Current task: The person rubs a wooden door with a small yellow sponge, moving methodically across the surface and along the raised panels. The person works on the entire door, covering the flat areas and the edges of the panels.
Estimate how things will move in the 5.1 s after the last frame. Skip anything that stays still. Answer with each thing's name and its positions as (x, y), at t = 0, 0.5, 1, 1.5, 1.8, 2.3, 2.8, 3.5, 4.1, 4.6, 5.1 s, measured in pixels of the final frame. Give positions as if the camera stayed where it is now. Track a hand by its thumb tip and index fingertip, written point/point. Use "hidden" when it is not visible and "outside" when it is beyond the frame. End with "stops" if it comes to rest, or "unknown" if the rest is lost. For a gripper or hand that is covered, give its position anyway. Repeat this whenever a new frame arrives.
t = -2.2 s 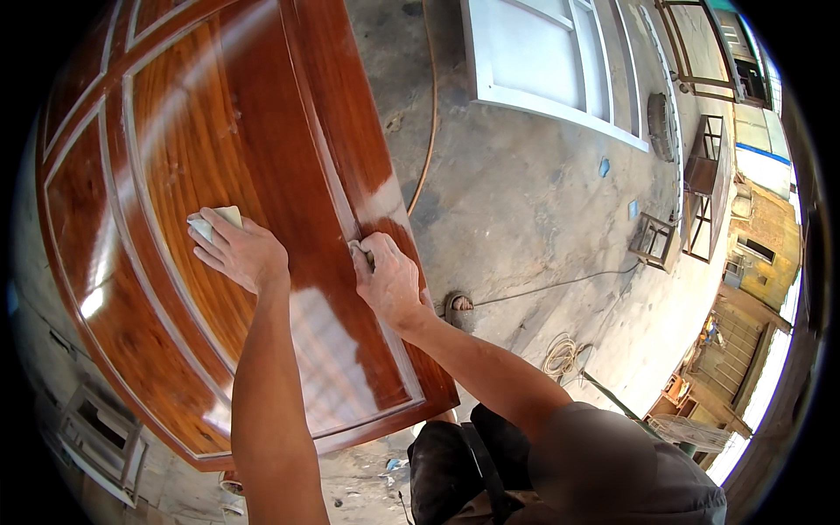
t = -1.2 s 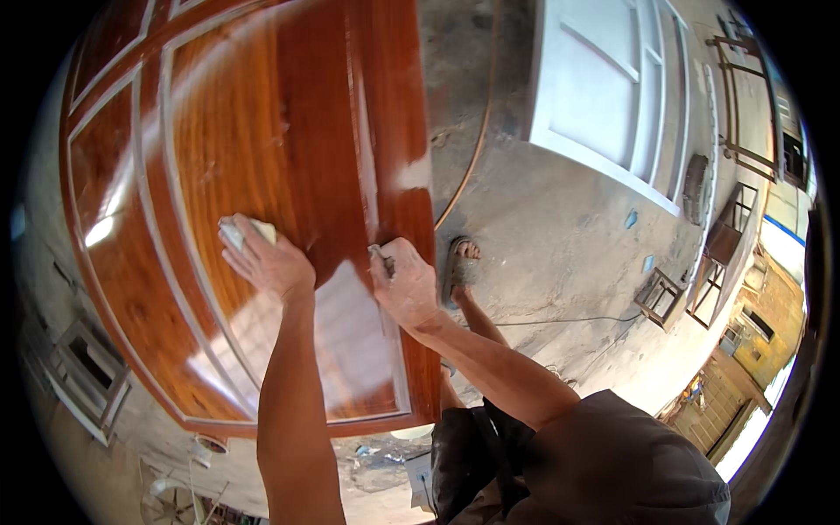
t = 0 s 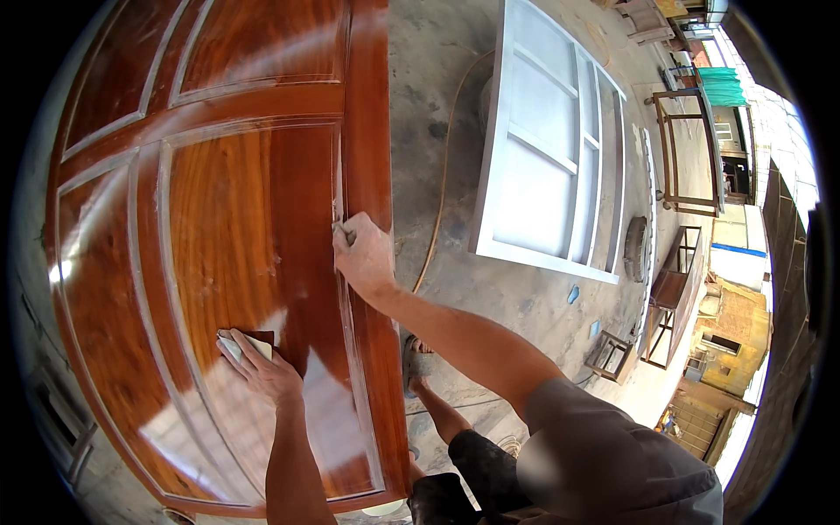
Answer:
small gray sandpaper strip: (341, 231) (344, 149) (342, 129) (361, 386) (364, 376) (360, 332) (352, 150) (353, 110) (348, 111) (343, 112) (352, 112)
right hand: (338, 222)/(349, 227) (340, 151)/(349, 158) (347, 125)/(352, 135) (360, 381)/(371, 384) (365, 367)/(372, 369) (358, 322)/(367, 321) (352, 145)/(361, 145) (349, 112)/(357, 106) (285, 110)/(279, 105) (339, 109)/(341, 106) (345, 108)/(347, 106)

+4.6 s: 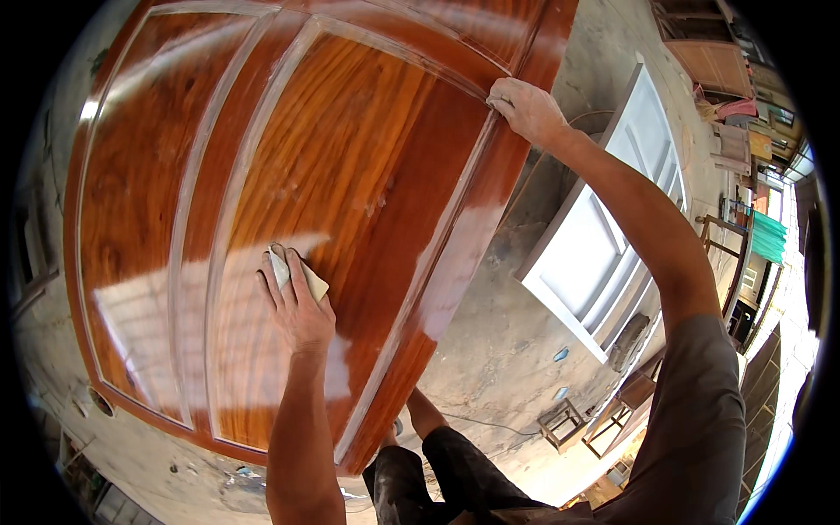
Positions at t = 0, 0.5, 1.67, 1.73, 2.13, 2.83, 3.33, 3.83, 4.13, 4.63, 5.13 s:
folded pale yellow sanding pad: (297, 273) (294, 274) (282, 268) (287, 264) (285, 277) (402, 338) (391, 367) (392, 372) (417, 316) (438, 271) (482, 149)
small gray sandpaper strip: (495, 101) (501, 106) (529, 131) (534, 133) (534, 131) (532, 135) (531, 137) (531, 142) (530, 143) (528, 150) (524, 149)
left hand: (314, 285)/(288, 249) (314, 285)/(287, 250) (301, 281)/(278, 245) (303, 279)/(280, 244) (303, 287)/(285, 255) (399, 353)/(400, 321) (398, 367)/(394, 334) (398, 369)/(393, 337) (412, 328)/(409, 290) (435, 275)/(440, 235) (474, 171)/(488, 137)
right hand: (493, 97)/(494, 95) (499, 99)/(499, 98) (519, 132)/(527, 137) (520, 131)/(528, 137) (528, 135)/(532, 148) (530, 136)/(532, 145) (533, 141)/(529, 152) (533, 145)/(527, 155) (530, 146)/(524, 156) (532, 151)/(523, 161) (527, 151)/(518, 161)

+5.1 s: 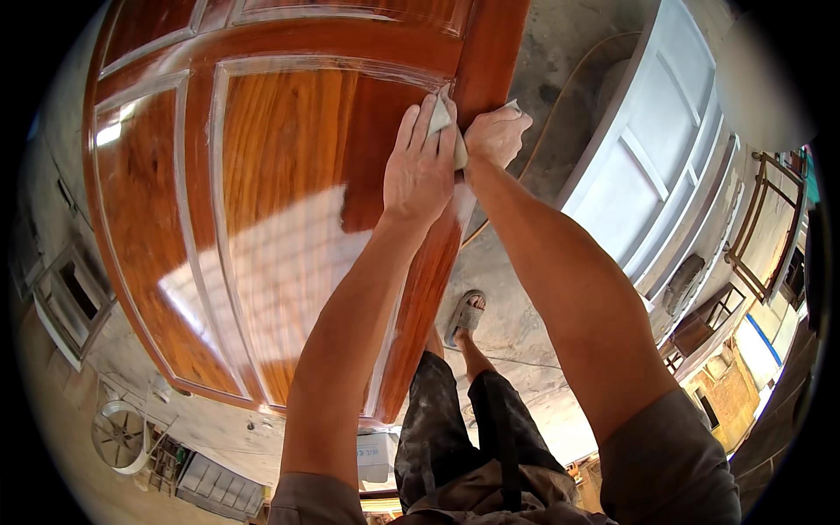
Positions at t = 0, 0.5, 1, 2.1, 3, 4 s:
folded pale yellow sanding pad: (446, 127) (423, 213) (431, 205) (408, 104) (379, 104) (408, 116)
left hand: (443, 153)/(450, 112) (420, 234)/(424, 200) (428, 222)/(430, 185) (413, 96)/(437, 77) (364, 97)/(385, 72) (382, 108)/(410, 78)

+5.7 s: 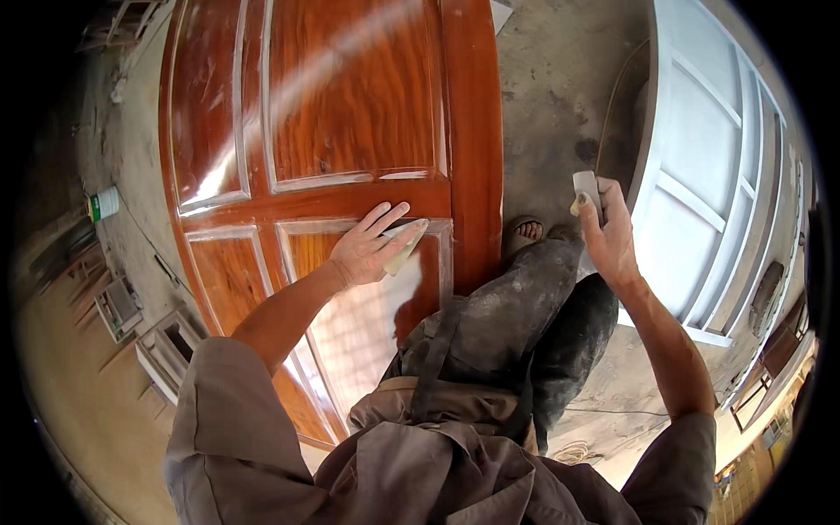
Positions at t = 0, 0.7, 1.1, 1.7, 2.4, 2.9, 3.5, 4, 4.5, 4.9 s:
folded pale yellow sanding pad: (404, 244) (374, 224) (372, 232) (333, 232) (367, 237) (387, 229) (322, 241) (398, 240) (253, 178) (263, 169)
small gray sandpaper strip: (587, 192) (602, 268) (611, 253) (620, 260) (621, 262) (614, 258) (625, 264) (613, 255) (596, 233) (458, 168)
left hand: (383, 265)/(422, 224) (369, 222)/(386, 209) (371, 226)/(391, 212) (333, 231)/(347, 211) (365, 236)/(380, 220) (389, 232)/(413, 217) (318, 245)/(334, 219) (399, 243)/(395, 218) (264, 176)/(243, 161) (277, 167)/(254, 155)
right hand: (582, 196)/(585, 191) (598, 279)/(606, 269) (610, 262)/(615, 254) (617, 266)/(621, 260) (616, 270)/(622, 263) (612, 270)/(619, 261) (621, 271)/(625, 265) (610, 264)/(615, 259) (601, 241)/(601, 233) (478, 175)/(468, 166)

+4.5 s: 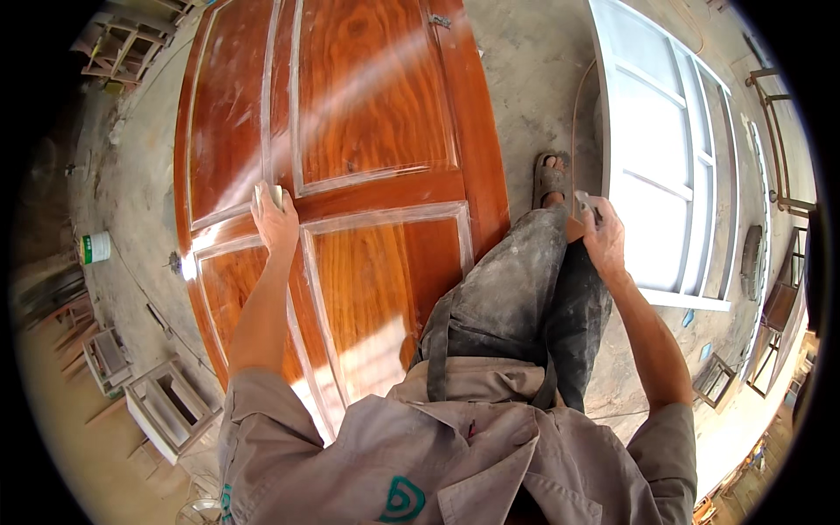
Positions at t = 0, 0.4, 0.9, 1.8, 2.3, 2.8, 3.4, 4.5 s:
small gray sandpaper strip: (583, 203) (462, 165) (431, 180) (448, 167) (429, 173) (446, 145) (463, 164) (444, 38)
left hand: (283, 194)/(263, 180) (295, 188)/(273, 176) (299, 188)/(277, 174) (302, 188)/(277, 176) (301, 191)/(275, 178) (300, 194)/(275, 179) (296, 195)/(275, 181) (300, 207)/(275, 186)
right hand: (588, 208)/(587, 203) (480, 169)/(472, 163) (455, 183)/(439, 178) (472, 173)/(457, 164) (449, 176)/(434, 171) (448, 150)/(450, 146) (467, 165)/(474, 168) (441, 38)/(452, 47)

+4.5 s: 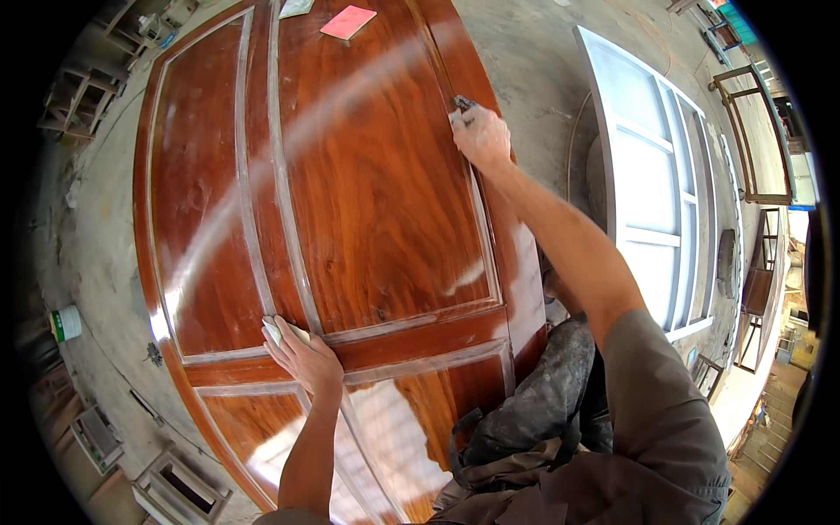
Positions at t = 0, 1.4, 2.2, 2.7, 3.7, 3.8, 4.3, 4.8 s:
folded pale yellow sanding pad: (286, 332) (286, 330) (287, 330) (283, 327) (273, 322) (344, 330) (477, 389) (507, 401)
small gray sandpaper strip: (457, 118) (501, 271) (470, 117) (463, 208) (435, 414) (444, 407) stops
left hand: (308, 336)/(275, 317) (308, 335)/(274, 316) (307, 333)/(275, 313) (301, 325)/(271, 310) (290, 322)/(259, 310) (344, 333)/(317, 311) (460, 385)/(454, 367) (484, 383)/(486, 372)
right hand: (452, 117)/(462, 127) (498, 266)/(508, 266) (481, 109)/(471, 114) (500, 221)/(490, 229) (455, 427)/(448, 407) (483, 408)/(476, 384) (492, 382)/(473, 369) (518, 403)/(500, 383)

